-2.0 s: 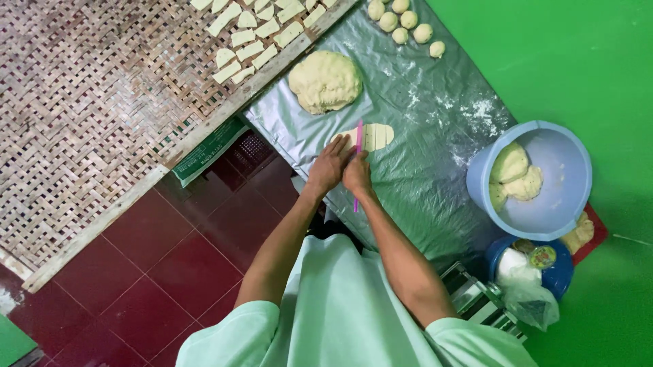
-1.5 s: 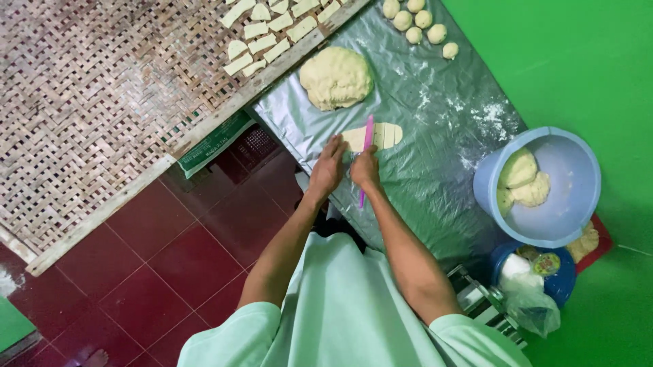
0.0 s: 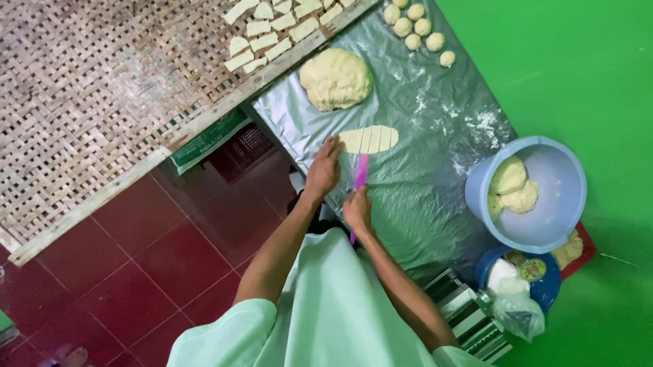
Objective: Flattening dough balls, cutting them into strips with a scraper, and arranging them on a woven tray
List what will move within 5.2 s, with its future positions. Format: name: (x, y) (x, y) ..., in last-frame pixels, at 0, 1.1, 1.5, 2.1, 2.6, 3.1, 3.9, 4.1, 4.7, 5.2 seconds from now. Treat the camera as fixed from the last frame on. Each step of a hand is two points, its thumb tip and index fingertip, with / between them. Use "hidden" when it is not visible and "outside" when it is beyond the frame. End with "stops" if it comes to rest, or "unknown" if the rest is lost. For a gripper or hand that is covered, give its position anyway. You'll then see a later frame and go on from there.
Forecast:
pink plastic scraper: (359, 183) (354, 161) (356, 152) (353, 163) (349, 187) (350, 159) (350, 147) (350, 157) (345, 174) (344, 174)
left hand: (335, 163)/(343, 144) (347, 166)/(352, 148) (344, 162)/(352, 148) (332, 159)/(343, 139) (332, 158)/(343, 138) (344, 167)/(348, 140) (343, 152)/(351, 138) (340, 153)/(347, 135) (338, 170)/(339, 145) (331, 161)/(340, 144)
right hand: (354, 194)/(362, 187) (347, 171)/(356, 162) (346, 165)/(357, 155) (343, 177)/(354, 167) (341, 198)/(350, 190) (345, 171)/(352, 161) (339, 173)/(356, 160) (337, 171)/(356, 158) (334, 185)/(349, 176) (335, 189)/(349, 178)

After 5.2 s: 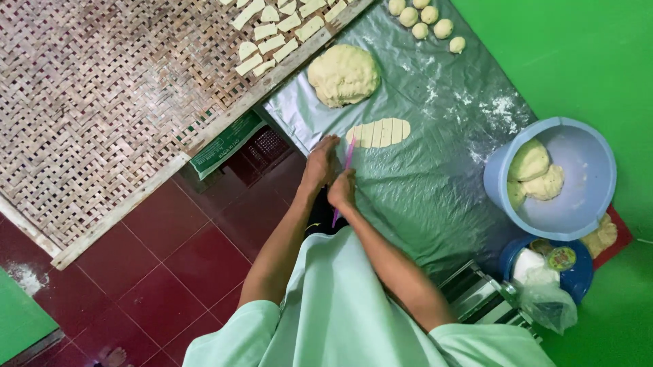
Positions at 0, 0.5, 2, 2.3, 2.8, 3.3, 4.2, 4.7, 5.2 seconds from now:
pink plastic scraper: (347, 168) (373, 183) (354, 161) (350, 162) (349, 163) (345, 153) (365, 196) (373, 193) (373, 193)
small rounded dough end piece: (350, 137) (350, 137) (344, 137) (340, 137) (339, 138) (337, 135) (330, 164) (331, 176) (320, 182)
left hand: (331, 156)/(339, 138) (339, 144)/(340, 130) (338, 137)/(338, 133) (338, 137)/(338, 134) (338, 137)/(338, 135) (335, 135)/(337, 132) (329, 167)/(332, 162) (332, 176)/(335, 170) (326, 180)/(329, 175)
right hand: (338, 184)/(352, 172) (372, 192)/(377, 192) (351, 167)/(354, 166) (347, 169)/(351, 169) (346, 171)/(349, 169) (336, 168)/(345, 159) (360, 202)/(371, 197) (360, 150)/(356, 137) (360, 151)/(354, 141)

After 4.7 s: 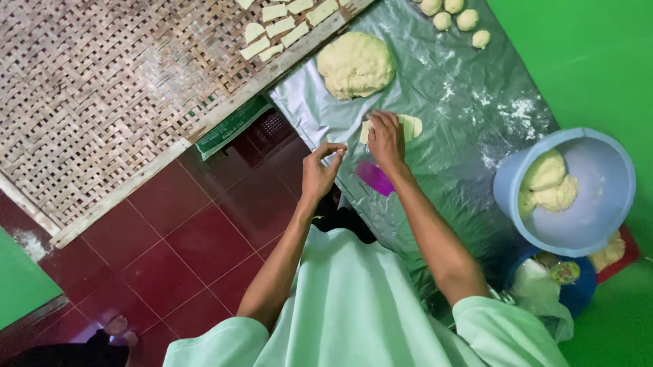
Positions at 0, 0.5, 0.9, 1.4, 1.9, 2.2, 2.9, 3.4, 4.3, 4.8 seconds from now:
small rounded dough end piece: (343, 150) (337, 157) (334, 158) (323, 172) (304, 160) (275, 133) hidden hidden (224, 43) outside
narrow dough strip: (364, 131) (364, 131) (352, 136) (328, 162) (283, 132) (243, 93) (225, 21) (219, 13) (227, 13) (227, 13)
left hand: (342, 154)/(345, 148) (335, 158)/(339, 153) (332, 159)/(336, 154) (321, 163)/(324, 154) (287, 142)/(298, 138) (259, 113)/(263, 107) (233, 39)/(230, 40) (216, 24)/(215, 27) (204, 30)/outside outside
right hand: (370, 129)/(368, 115) (370, 130)/(365, 119) (362, 134)/(356, 125) (339, 164)/(334, 153) (294, 129)/(290, 113) (257, 91)/(254, 78) (232, 14)/(233, 3) (224, 4)/outside (206, 25)/(201, 17) outside

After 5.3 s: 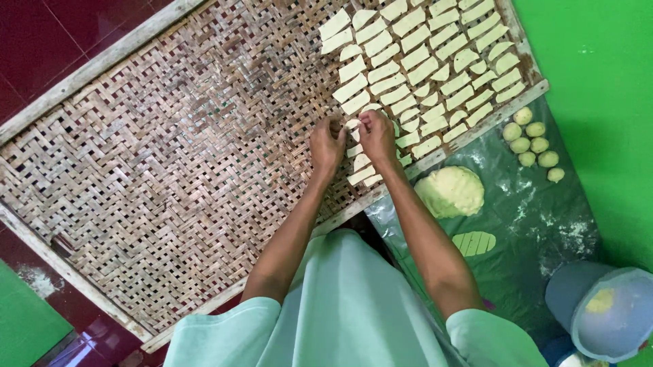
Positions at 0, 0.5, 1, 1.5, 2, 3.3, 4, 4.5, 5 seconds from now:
small rounded dough end piece: (353, 123) (367, 131) stops
wide dough strip: (458, 244) (458, 244) (458, 244) (458, 244) (458, 244) (425, 249) (355, 160) (337, 77) (335, 71)
left hand: (346, 131)/(341, 122) (356, 129)/(335, 120) (343, 164)/(343, 160) (449, 281)/(451, 270) (483, 271)/(485, 265) (441, 273)/(439, 258) (347, 171)/(343, 162) (318, 81)/(306, 66) (321, 77)/(307, 64)
right hand: (361, 126)/(360, 118) (395, 128)/(395, 122) (465, 221)/(466, 215) (478, 281)/(482, 273) (484, 293)/(486, 287) (452, 284)/(452, 274) (370, 177)/(371, 168) (348, 71)/(349, 66) (341, 60)/(343, 57)

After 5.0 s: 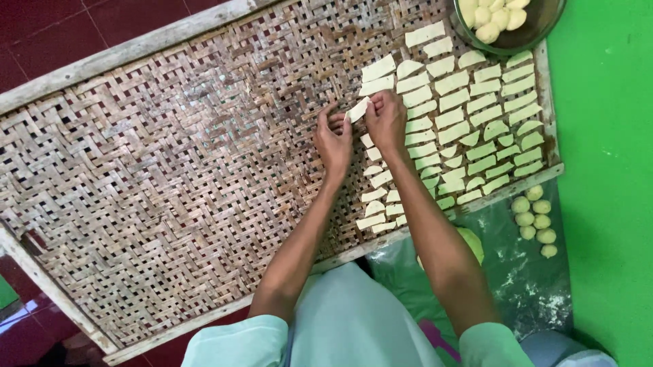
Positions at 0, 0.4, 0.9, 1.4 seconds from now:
wide dough strip: (358, 110) (357, 113) (380, 128) (380, 128)
left hand: (346, 119)/(334, 105) (341, 122)/(328, 106) (373, 207)/(371, 198) (434, 318)/(432, 305)
right hand: (369, 105)/(372, 103) (381, 114)/(381, 109) (432, 214)/(433, 207) (489, 331)/(483, 325)

